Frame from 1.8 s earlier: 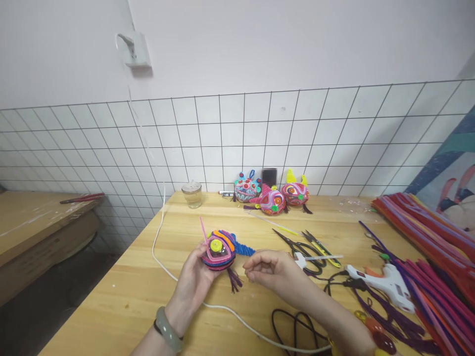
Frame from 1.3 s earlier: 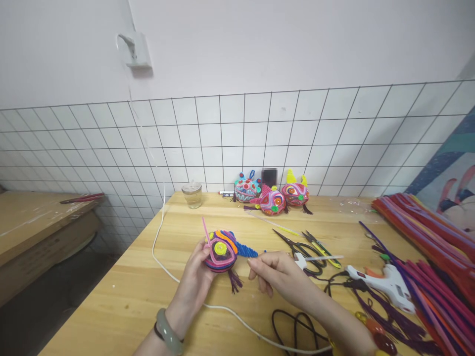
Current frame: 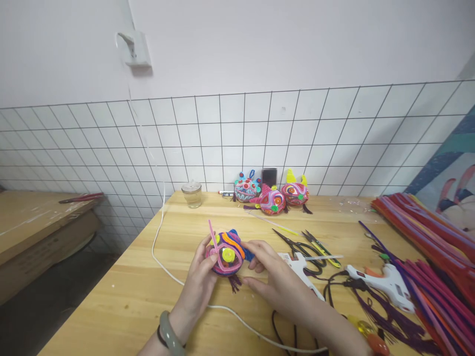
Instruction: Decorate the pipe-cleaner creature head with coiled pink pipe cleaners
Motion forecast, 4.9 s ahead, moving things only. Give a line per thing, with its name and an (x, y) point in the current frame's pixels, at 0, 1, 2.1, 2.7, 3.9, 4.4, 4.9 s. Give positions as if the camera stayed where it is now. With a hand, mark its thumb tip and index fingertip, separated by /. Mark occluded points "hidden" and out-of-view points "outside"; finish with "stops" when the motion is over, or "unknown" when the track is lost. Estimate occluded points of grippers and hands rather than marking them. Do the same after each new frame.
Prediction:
multicolored pipe-cleaner creature head with blue ears: (227, 254) (234, 257) (233, 254) (233, 255) (233, 260) (235, 261) (233, 257)
pink pipe cleaner: (216, 246) (220, 256) (227, 254) (226, 255) (232, 257) (233, 258) (225, 251)
left hand: (217, 250)/(216, 233) (227, 258)/(224, 233) (232, 262)/(223, 232) (235, 267)/(226, 234) (238, 271)/(230, 238) (240, 273)/(234, 240) (234, 263)/(233, 242)
right hand: (250, 278)/(237, 245) (248, 272)/(239, 246) (250, 267)/(242, 242) (250, 268)/(241, 242) (248, 271)/(238, 259) (248, 271)/(238, 260) (249, 267)/(239, 242)

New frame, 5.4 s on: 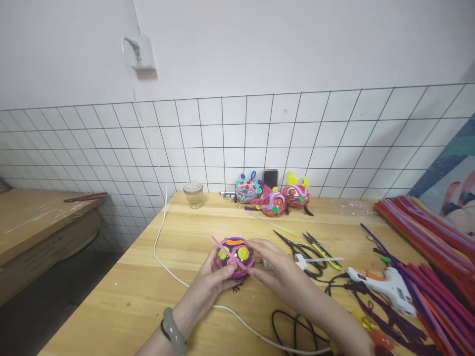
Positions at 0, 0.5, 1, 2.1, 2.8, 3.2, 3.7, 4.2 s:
pink pipe cleaner: (227, 251) (227, 251) (226, 251) (227, 252) (226, 252) (225, 252) (224, 250) (211, 248)
left hand: (236, 265)/(234, 244) (235, 264)/(234, 243) (236, 264)/(233, 243) (236, 264)/(233, 243) (232, 261)/(233, 243) (228, 255)/(234, 242) (226, 253)/(234, 243) (216, 248)/(228, 246)
right hand: (249, 268)/(239, 245) (249, 269)/(238, 246) (248, 269)/(238, 247) (252, 269)/(243, 246) (253, 269)/(242, 246) (253, 269)/(243, 246) (253, 269)/(242, 245) (257, 258)/(251, 237)

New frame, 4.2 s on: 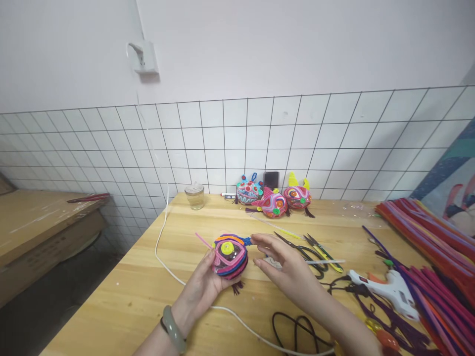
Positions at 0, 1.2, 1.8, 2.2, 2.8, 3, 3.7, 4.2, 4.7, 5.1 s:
pink pipe cleaner: (212, 249) (210, 251) (211, 251) (218, 252) (222, 253) (222, 253) (222, 253) (221, 254) (225, 257) (239, 273)
left hand: (217, 249)/(228, 247) (218, 251)/(228, 247) (221, 252)/(227, 245) (229, 261)/(229, 243) (234, 266)/(228, 237) (234, 266)/(229, 237) (234, 266)/(228, 236) (232, 265)/(226, 234) (237, 271)/(227, 237) (247, 281)/(231, 243)
right hand: (258, 259)/(251, 239) (257, 259)/(250, 242) (257, 258)/(250, 241) (262, 254)/(252, 241) (258, 259)/(251, 242) (259, 260)/(251, 242) (258, 260)/(247, 246) (258, 260)/(246, 251) (255, 262)/(245, 255) (245, 279)/(238, 277)

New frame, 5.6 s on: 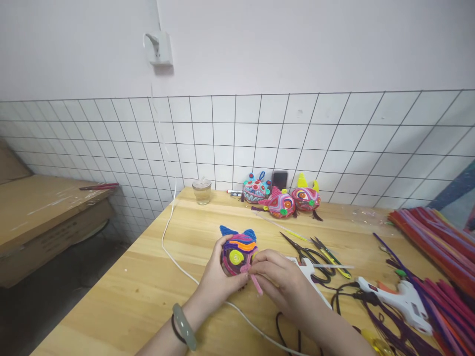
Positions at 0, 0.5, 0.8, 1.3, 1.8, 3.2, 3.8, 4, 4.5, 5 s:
multicolored pipe-cleaner creature head with blue ears: (238, 254) (237, 254) (237, 254) (237, 253) (244, 262) (245, 281) stops
pink pipe cleaner: (252, 275) (255, 274) (255, 274) (247, 261) (242, 266) (253, 267) stops
left hand: (253, 274)/(235, 238) (251, 275)/(235, 239) (250, 273)/(234, 238) (243, 265)/(233, 237) (241, 266)/(241, 241) (251, 273)/(247, 268) (251, 270)/(249, 269) (252, 269)/(249, 270) (245, 265)/(251, 266) (251, 274)/(250, 266)
right hand: (255, 275)/(245, 277) (258, 272)/(248, 277) (257, 273)/(248, 277) (262, 265)/(251, 263) (269, 257)/(257, 256) (258, 272)/(257, 281) (258, 271)/(251, 275) (260, 271)/(251, 275) (263, 271)/(255, 276) (263, 281)/(253, 278)

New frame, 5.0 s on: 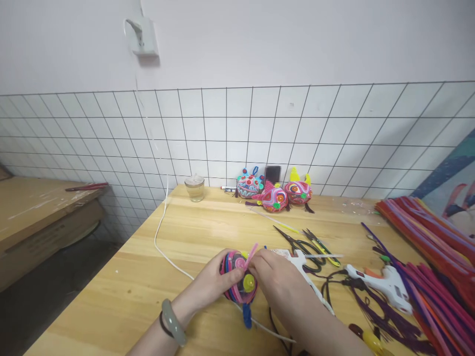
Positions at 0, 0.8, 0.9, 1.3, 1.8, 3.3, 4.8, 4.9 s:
multicolored pipe-cleaner creature head with blue ears: (239, 277) (238, 276) (239, 276) (238, 269) (234, 258) (216, 240) (225, 244) (224, 243)
pink pipe cleaner: (249, 260) (249, 259) (250, 260) (246, 260) (257, 281) (228, 251) (243, 268) (243, 268)
left hand: (244, 269)/(243, 261) (243, 264)/(244, 259) (243, 263)/(244, 258) (239, 272)/(240, 249) (249, 282)/(233, 237) (227, 250)/(208, 225) (233, 256)/(217, 225) (233, 256)/(217, 226)
right hand: (256, 274)/(246, 273) (249, 267)/(245, 275) (250, 265)/(245, 274) (252, 262)/(244, 265) (252, 270)/(241, 273) (300, 224)/(293, 228) (302, 293)/(300, 273) (301, 292)/(299, 273)

